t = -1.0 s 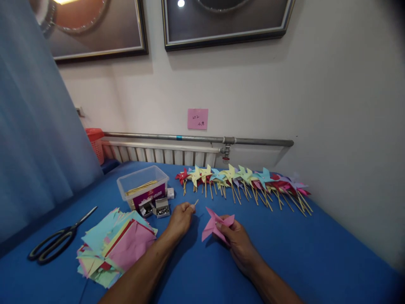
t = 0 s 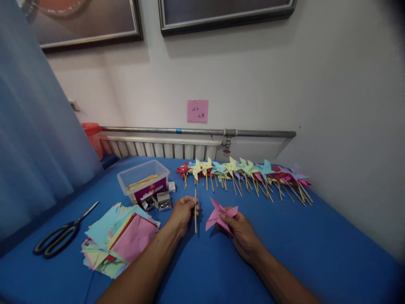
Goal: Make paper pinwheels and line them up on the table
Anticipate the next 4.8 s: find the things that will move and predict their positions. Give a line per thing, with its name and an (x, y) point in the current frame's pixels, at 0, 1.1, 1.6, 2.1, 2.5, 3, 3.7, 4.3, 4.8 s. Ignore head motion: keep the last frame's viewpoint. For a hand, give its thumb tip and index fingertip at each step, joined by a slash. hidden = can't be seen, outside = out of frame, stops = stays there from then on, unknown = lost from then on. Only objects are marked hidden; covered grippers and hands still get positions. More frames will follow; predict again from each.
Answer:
left hand: (198, 199)/(197, 202) (212, 217)/(211, 221) (214, 220)/(213, 225) stops

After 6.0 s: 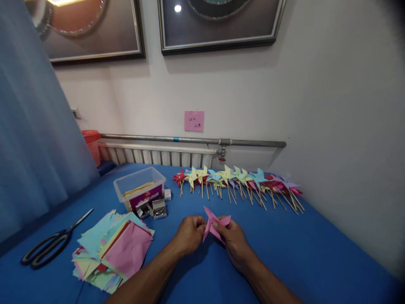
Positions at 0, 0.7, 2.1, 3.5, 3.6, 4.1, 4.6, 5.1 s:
pink paper pinwheel: (213, 223) (213, 223) (213, 222) (214, 222) (214, 222) (221, 218) (227, 215) (228, 214)
right hand: (212, 220)/(215, 223) (212, 219)/(216, 223) (211, 220)/(214, 223) (212, 219)/(215, 223) (212, 219)/(216, 223) (218, 214)/(224, 219) (224, 211)/(229, 214) (226, 210)/(229, 213)

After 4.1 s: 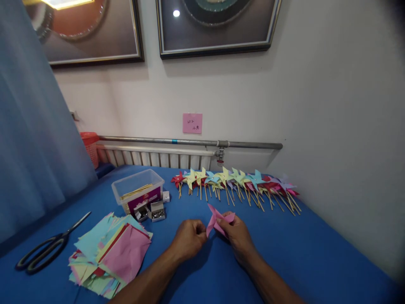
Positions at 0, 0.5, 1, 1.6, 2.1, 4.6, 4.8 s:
pink paper pinwheel: (218, 220) (224, 217) (225, 216) (221, 209) (192, 174) (188, 175) (188, 175)
thin wooden stick: hidden (208, 227) (207, 227) (205, 223) (185, 188) hidden hidden
left hand: (205, 234)/(205, 238) (200, 232)/(202, 234) (198, 230)/(200, 233) (196, 229)/(197, 232) (183, 194)/(184, 197) unknown
right hand: (216, 216)/(222, 221) (222, 213)/(226, 216) (223, 212)/(227, 215) (230, 207)/(231, 211) (219, 216)/(219, 221) (217, 216)/(218, 228) (217, 216)/(218, 227)

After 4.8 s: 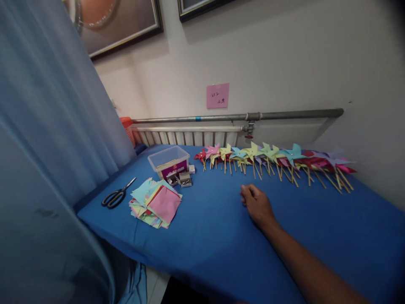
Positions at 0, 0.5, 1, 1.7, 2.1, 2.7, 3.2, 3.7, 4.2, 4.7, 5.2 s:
pink square paper sheet: (165, 203) (165, 203) (165, 203) (165, 203) (165, 203) (165, 201) (166, 196) (191, 175) (241, 185) (235, 190) (239, 192)
right hand: (242, 185)/(242, 195) (242, 185)/(241, 195) (242, 184)/(241, 194) (240, 184)/(241, 195) (240, 184)/(240, 195) (240, 185)/(241, 195) (240, 185)/(240, 195) (238, 183)/(234, 191) (246, 182)/(239, 181) (239, 184)/(235, 185) (238, 186)/(235, 188)

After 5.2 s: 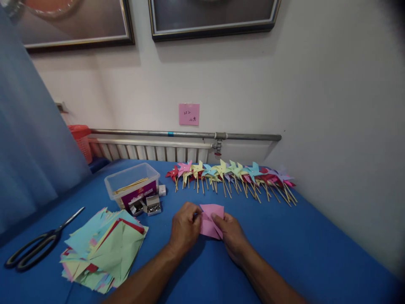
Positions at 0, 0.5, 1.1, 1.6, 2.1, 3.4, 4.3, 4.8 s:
pink square paper sheet: (211, 220) (212, 219) (212, 218) (208, 219) (207, 220) (206, 226) stops
left hand: (198, 214)/(202, 216) (202, 216)/(205, 221) (205, 216)/(205, 218) (206, 216)/(201, 218) (205, 216)/(197, 219) (203, 223)/(200, 222) (209, 222)/(200, 223) (210, 221)/(201, 223)
right hand: (210, 211)/(206, 212) (212, 210)/(206, 212) (208, 213)/(207, 210) (204, 216)/(203, 212) (206, 214)/(204, 213) (207, 217)/(206, 214) stops

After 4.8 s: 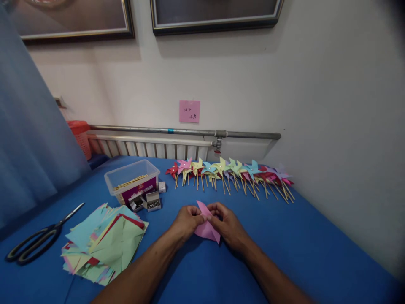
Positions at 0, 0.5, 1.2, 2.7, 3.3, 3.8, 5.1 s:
pink square paper sheet: (207, 223) (199, 212) (200, 213) (203, 215) (202, 214) (203, 214) (205, 215)
left hand: (210, 216)/(201, 219) (198, 208)/(192, 209) (200, 212)/(194, 213) (203, 213)/(197, 214) (202, 211)/(195, 212) (205, 213)/(196, 215) (206, 213)/(200, 214)
right hand: (206, 214)/(204, 211) (212, 211)/(209, 197) (206, 214)/(204, 219) (205, 212)/(209, 204) (206, 212)/(209, 217) (207, 213)/(208, 220) (204, 210)/(206, 213)

